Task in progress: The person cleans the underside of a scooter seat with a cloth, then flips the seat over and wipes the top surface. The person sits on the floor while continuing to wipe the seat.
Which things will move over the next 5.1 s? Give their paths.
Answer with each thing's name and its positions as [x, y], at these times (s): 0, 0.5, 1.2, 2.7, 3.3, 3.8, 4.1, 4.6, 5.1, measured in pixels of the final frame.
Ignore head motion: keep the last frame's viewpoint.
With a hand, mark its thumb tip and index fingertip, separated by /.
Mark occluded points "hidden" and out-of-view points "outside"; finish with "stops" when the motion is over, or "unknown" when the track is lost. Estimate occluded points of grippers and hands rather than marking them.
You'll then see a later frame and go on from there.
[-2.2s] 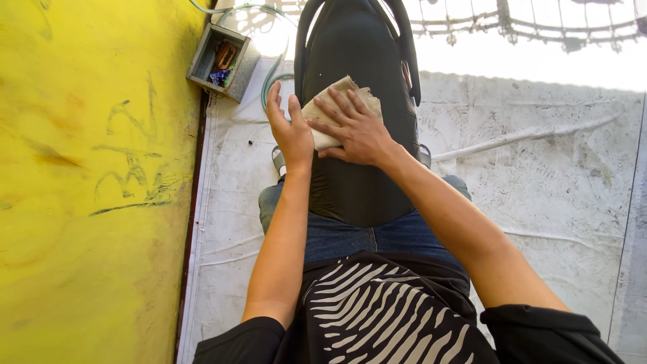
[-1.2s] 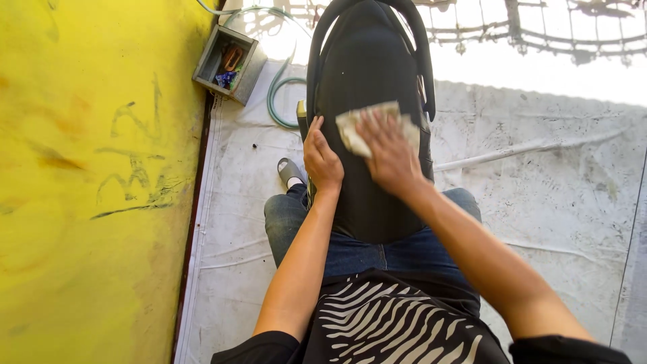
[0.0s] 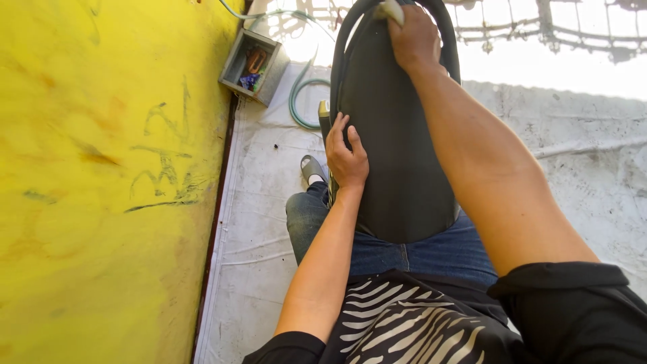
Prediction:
beige cleaning cloth: [396, 16] [442, 100] [453, 153] [417, 103] [370, 71] [393, 181] [419, 157] [365, 68] [347, 221]
left hand: [352, 129]/[345, 117] [391, 143]/[364, 112] [389, 48]/[374, 27] [350, 118]/[345, 95] [321, 136]/[309, 126] [329, 135]/[313, 126] [332, 164]/[319, 151] [319, 171]/[314, 159] [288, 188]/[291, 179]
right hand: [391, 19]/[396, 15] [435, 123]/[446, 99] [442, 164]/[459, 144] [383, 129]/[406, 96] [363, 102]/[354, 74] [394, 209]/[377, 187] [408, 186]/[403, 158] [355, 102]/[348, 74] [357, 243]/[341, 231]

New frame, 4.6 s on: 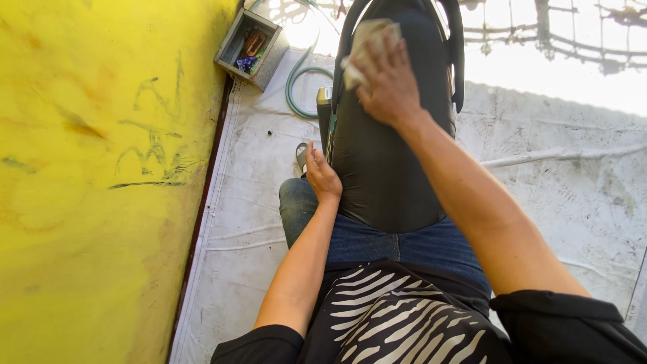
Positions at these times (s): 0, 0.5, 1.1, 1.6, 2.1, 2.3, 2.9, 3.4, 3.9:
beige cleaning cloth: [370, 51] [342, 205] [525, 168] [450, 159] [435, 64] [414, 21] [388, 15] [436, 49] [452, 162]
left hand: [317, 153]/[312, 141] [283, 170]/[286, 162] [381, 171]/[368, 141] [415, 107]/[404, 65] [369, 69]/[372, 48] [364, 70]/[368, 47] [360, 71]/[362, 50] stops
right hand: [358, 85]/[352, 55] [350, 227]/[335, 214] [543, 166]/[540, 165] [433, 180]/[447, 148] [406, 96]/[429, 57] [389, 47]/[406, 12] [375, 23]/[382, 2] [419, 73]/[438, 40] [439, 166]/[458, 151]

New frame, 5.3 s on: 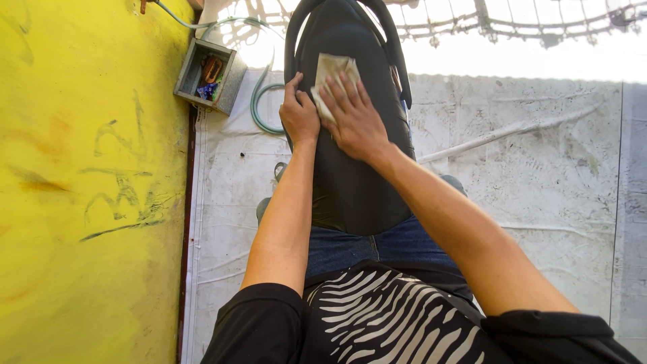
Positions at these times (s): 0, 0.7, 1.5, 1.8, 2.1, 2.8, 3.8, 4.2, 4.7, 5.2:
beige cleaning cloth: [335, 86] [383, 158] [315, 56] [315, 80] [321, 114] [322, 125] [327, 171] [316, 107] [319, 97] [320, 187]
left hand: [299, 94]/[302, 72] [297, 94]/[302, 76] [289, 95]/[289, 83] [292, 92]/[291, 82] [304, 118]/[302, 101] [299, 130]/[296, 135] [356, 175]/[326, 147] [336, 94]/[318, 64] [333, 87]/[302, 55] [335, 205]/[329, 168]
right hand: [321, 121]/[320, 88] [373, 191]/[369, 161] [307, 89]/[299, 66] [313, 117]/[302, 96] [317, 147]/[310, 127] [315, 157]/[305, 133] [371, 156]/[363, 135] [359, 160]/[366, 130] stops

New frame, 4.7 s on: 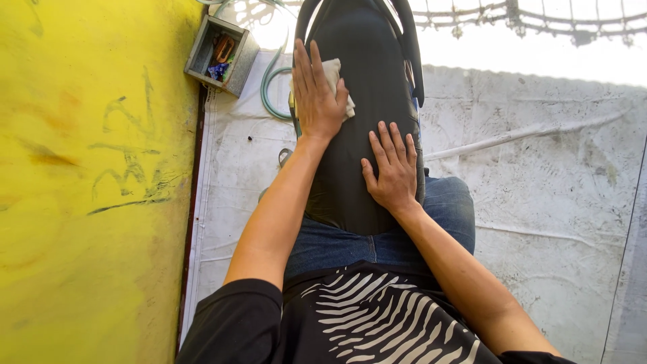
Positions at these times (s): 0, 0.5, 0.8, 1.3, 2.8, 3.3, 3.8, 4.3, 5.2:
beige cleaning cloth: [327, 91] [320, 184] [328, 173] [331, 49] [350, 132] [315, 86] [317, 188] [417, 191] [365, 96]
left hand: [342, 81]/[311, 46] [335, 202]/[331, 165] [346, 184]/[344, 153] [343, 52]/[339, 10] [365, 145]/[378, 116] [314, 78]/[308, 53] [329, 190]/[318, 164] [393, 169]/[418, 149] [331, 131]/[331, 108]
right hand: [364, 159]/[372, 132] [365, 159]/[369, 132] [365, 158]/[370, 131] [367, 162]/[373, 135] [383, 161]/[381, 136] [383, 164]/[375, 145] [379, 163]/[374, 143] [437, 202]/[467, 155] [337, 121]/[347, 78]

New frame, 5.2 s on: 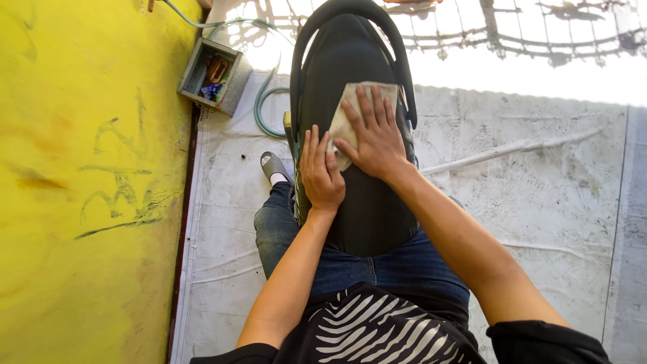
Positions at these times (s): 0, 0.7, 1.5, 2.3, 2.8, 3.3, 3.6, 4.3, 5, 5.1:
beige cleaning cloth: [362, 118] [325, 67] [382, 135] [442, 215] [393, 181] [361, 78] [344, 45] [400, 107] [453, 186] [454, 168]
left hand: [331, 153]/[329, 130] [331, 155]/[325, 135] [334, 151]/[325, 130] [388, 139]/[386, 101] [320, 93]/[314, 68] [318, 95]/[314, 68] [316, 94]/[313, 68] [317, 97]/[314, 70] stops
right hand: [334, 142]/[344, 101] [321, 63]/[332, 33] [383, 139]/[399, 110] [459, 207]/[461, 202] [369, 194]/[374, 165] [339, 96]/[338, 65] [337, 56]/[336, 40] [389, 119]/[395, 94] [463, 176]/[460, 171] [450, 164]/[447, 159]

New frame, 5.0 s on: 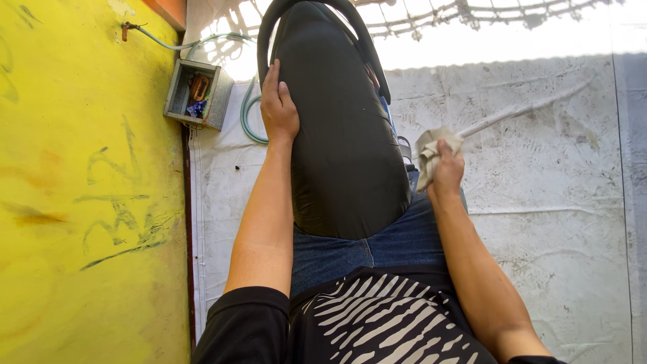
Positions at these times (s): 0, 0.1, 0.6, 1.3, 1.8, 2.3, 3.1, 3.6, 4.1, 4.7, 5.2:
beige cleaning cloth: [436, 154] [431, 133] [342, 162] [322, 206] [483, 127] [374, 152] [311, 34] [303, 33] [320, 36] [310, 33] [315, 40]
left hand: [282, 86]/[277, 62] [283, 85]/[277, 64] [283, 87]/[277, 65] [282, 86]/[277, 62] [289, 89]/[276, 63] [285, 87]/[275, 66] [281, 90]/[273, 70] [282, 91]/[274, 71] [280, 92]/[272, 72] [280, 92]/[273, 72] [271, 103]/[273, 85]
right hand: [443, 141]/[440, 137] [426, 130]/[423, 126] [345, 166]/[341, 153] [310, 225]/[294, 214] [494, 115]/[500, 112] [362, 172]/[356, 148] [307, 52]/[298, 27] [295, 54]/[287, 30] [314, 52]/[315, 21] [302, 52]/[299, 27] [295, 63]/[290, 34]

